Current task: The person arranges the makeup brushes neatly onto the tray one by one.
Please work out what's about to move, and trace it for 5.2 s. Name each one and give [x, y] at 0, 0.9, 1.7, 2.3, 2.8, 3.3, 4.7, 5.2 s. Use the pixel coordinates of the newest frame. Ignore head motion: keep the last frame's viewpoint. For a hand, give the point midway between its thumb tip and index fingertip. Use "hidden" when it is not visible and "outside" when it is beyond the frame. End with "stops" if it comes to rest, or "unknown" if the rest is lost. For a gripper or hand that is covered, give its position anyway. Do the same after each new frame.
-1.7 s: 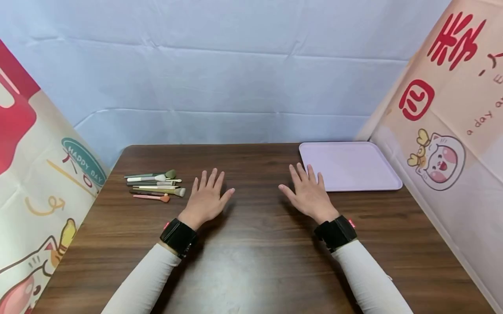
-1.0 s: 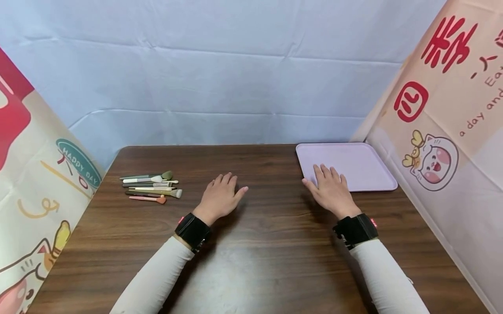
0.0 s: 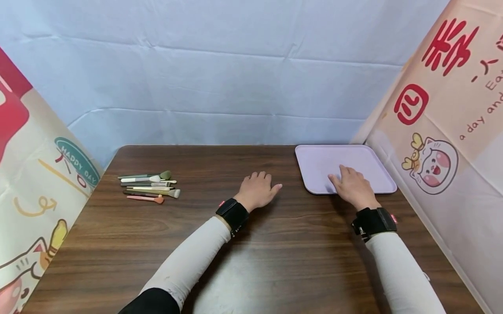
lavender plastic tray: [345, 167] [345, 167] [342, 169] [341, 168] [336, 170] [328, 174] [294, 184] [281, 189]
left hand: [281, 181] [303, 179] [312, 179] [308, 183] [302, 186] [293, 191] [256, 204] [240, 210]
right hand: [341, 170] [372, 170] [390, 185] [397, 182] [392, 186] [384, 187] [352, 198] [340, 203]

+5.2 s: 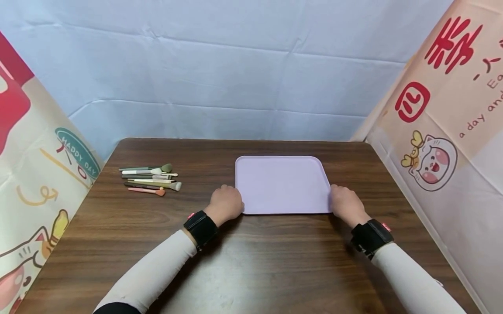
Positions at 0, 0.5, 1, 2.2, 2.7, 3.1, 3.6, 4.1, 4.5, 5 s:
lavender plastic tray: [282, 184] [267, 188] [256, 191] [252, 193] stops
left hand: [242, 205] [224, 209] [211, 212] [205, 213] [203, 207] [173, 191] [159, 192] [158, 192] [154, 190] [156, 195]
right hand: [340, 199] [323, 202] [312, 208] [309, 213] stops

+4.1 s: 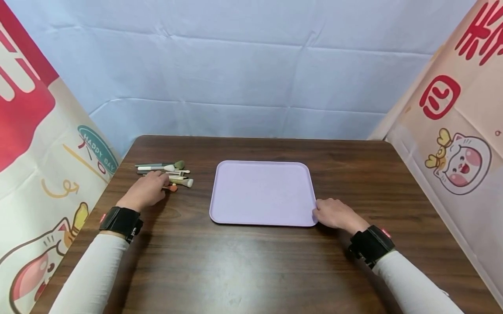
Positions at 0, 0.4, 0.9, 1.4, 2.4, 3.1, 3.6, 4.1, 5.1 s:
pink makeup brush: [160, 186] [160, 186] [162, 189] [171, 188] [203, 185] [227, 184] [239, 185] [252, 187] [279, 189]
left hand: [170, 188] [167, 186] [169, 191] [178, 190] [209, 186] [234, 185] [245, 186] [260, 186] [285, 191]

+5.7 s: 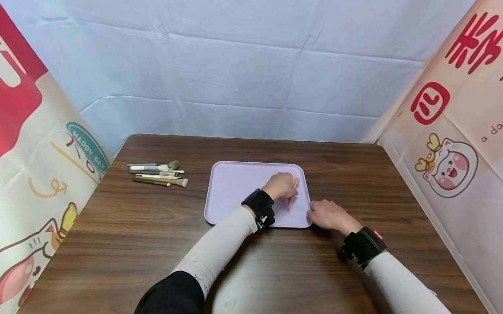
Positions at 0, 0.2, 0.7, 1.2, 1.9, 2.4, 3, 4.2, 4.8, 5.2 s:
left hand: [298, 195] [300, 193] [302, 194] [303, 191] [304, 187] [299, 175] [289, 179] [246, 171] [224, 171] [209, 170]

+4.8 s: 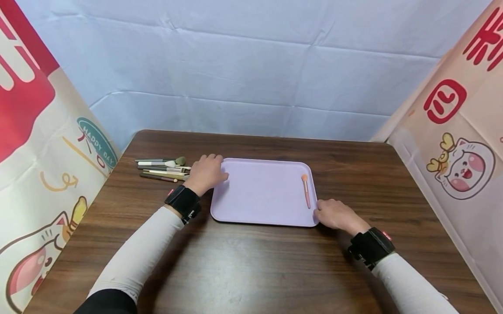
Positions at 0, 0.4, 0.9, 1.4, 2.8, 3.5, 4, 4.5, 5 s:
thin dark brown makeup brush: [158, 178] [158, 178] [158, 178] [158, 178] [158, 178] [161, 182] [168, 182] [175, 179] [182, 178]
left hand: [230, 168] [216, 167] [196, 168] [184, 174] [166, 180] [167, 185] [176, 185] [183, 181] [191, 179]

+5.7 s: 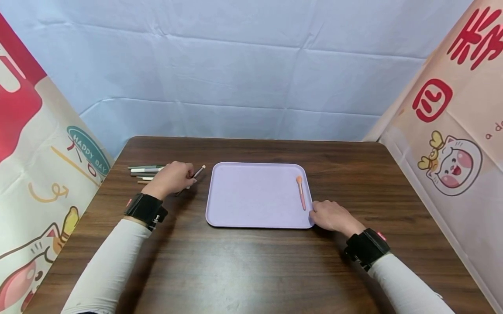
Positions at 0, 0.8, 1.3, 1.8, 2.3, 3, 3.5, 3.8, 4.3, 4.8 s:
thin dark brown makeup brush: [191, 179] [213, 177] [226, 178] [240, 180] [254, 184] [263, 187] [273, 189] [277, 190] [285, 190] [290, 191]
left hand: [200, 180] [221, 177] [235, 178] [246, 179] [259, 182] [269, 186] [278, 189] [283, 190] [291, 188] [295, 189]

